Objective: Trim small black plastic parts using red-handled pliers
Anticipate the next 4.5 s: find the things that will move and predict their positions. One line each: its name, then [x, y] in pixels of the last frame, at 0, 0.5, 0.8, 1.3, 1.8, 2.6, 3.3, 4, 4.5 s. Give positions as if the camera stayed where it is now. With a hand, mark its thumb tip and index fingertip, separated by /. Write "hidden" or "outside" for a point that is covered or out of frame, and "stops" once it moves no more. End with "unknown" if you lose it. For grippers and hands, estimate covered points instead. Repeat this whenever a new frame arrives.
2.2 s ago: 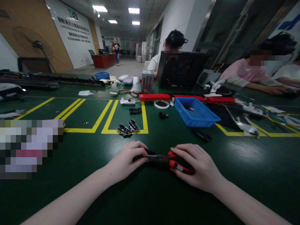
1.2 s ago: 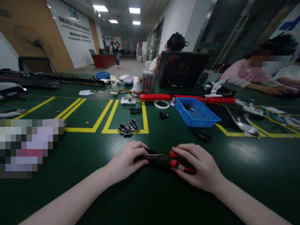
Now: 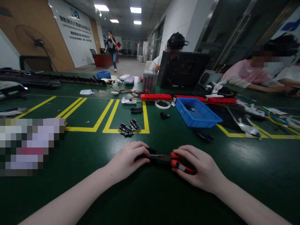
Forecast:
red-handled needle-nose pliers: [173, 161] [174, 162] [174, 161] [175, 160] [174, 161] [174, 160] [175, 152] stops
right hand: [177, 165]/[174, 152] [177, 166]/[174, 153] [177, 166]/[175, 152] [178, 164]/[175, 149] [178, 165]/[175, 151] [177, 165]/[174, 151] [178, 157]/[177, 144] stops

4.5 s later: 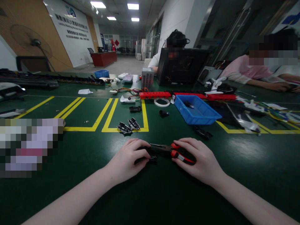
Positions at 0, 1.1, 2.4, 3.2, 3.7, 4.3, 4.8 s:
red-handled needle-nose pliers: [173, 151] [174, 156] [175, 157] [175, 156] [176, 156] stops
left hand: [145, 158]/[150, 160] [146, 150]/[149, 151] [147, 150]/[149, 152] [145, 148]/[147, 150] [146, 150]/[148, 152] [148, 155]/[151, 156] [147, 153]/[152, 151]
right hand: [177, 156]/[174, 142] [177, 161]/[174, 146] [178, 161]/[177, 145] [178, 160]/[175, 146] [178, 161]/[176, 147] [178, 163]/[175, 148] [178, 164]/[175, 148]

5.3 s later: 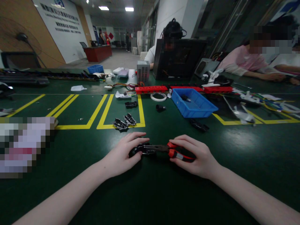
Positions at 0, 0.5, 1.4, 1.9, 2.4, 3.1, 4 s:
left hand: [140, 151]/[151, 140] [143, 152]/[149, 150] [144, 151]/[146, 152] stops

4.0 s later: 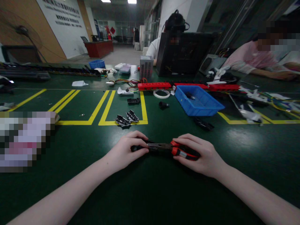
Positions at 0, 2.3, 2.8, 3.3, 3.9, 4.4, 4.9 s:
red-handled needle-nose pliers: [174, 149] [173, 137] stops
small black plastic part: [144, 146] [149, 153] [149, 150] [150, 152] [144, 151] [144, 154] [143, 154]
left hand: [146, 149]/[150, 150] [147, 153]/[148, 152] [147, 151]/[148, 150] [147, 151]/[148, 150] [148, 152]/[148, 152] [148, 161]/[150, 155] [148, 160]/[150, 156]

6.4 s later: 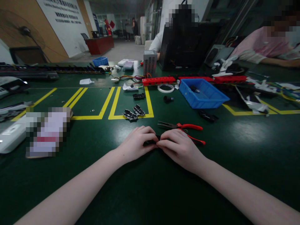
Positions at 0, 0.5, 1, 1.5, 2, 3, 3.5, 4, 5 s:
red-handled needle-nose pliers: [180, 128] [180, 130] [188, 134] [188, 143] [188, 146] stops
small black plastic part: [155, 141] [157, 140] [159, 137] [160, 140] [161, 142] [161, 141] [162, 141] [161, 141] [162, 143]
left hand: [157, 145]/[158, 144] [156, 145]/[157, 142] [154, 141]/[159, 140] [157, 143]/[159, 141] [158, 143]/[158, 142] [159, 144]/[160, 143] [158, 144]/[160, 143] [157, 145]/[160, 143] [159, 146]/[164, 140]
right hand: [161, 145]/[158, 146] [180, 139]/[181, 122] [190, 142]/[192, 127] [192, 150]/[192, 134] [191, 150]/[189, 136] [190, 152]/[188, 137] [190, 153]/[187, 138] [190, 153]/[186, 137] [192, 152]/[189, 136]

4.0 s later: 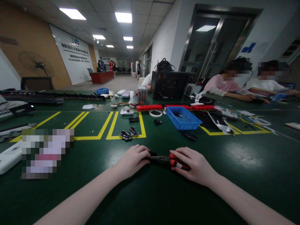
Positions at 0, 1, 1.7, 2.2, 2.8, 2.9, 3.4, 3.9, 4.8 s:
red-handled needle-nose pliers: [172, 161] [172, 160] [174, 152] [171, 159] stops
right hand: [175, 166]/[170, 152] [175, 165]/[172, 151] [176, 158]/[173, 145] [174, 163]/[169, 149] [174, 164]/[170, 151] [174, 165]/[170, 151] [173, 164]/[169, 152] [172, 164]/[169, 153] [175, 165]/[171, 152]

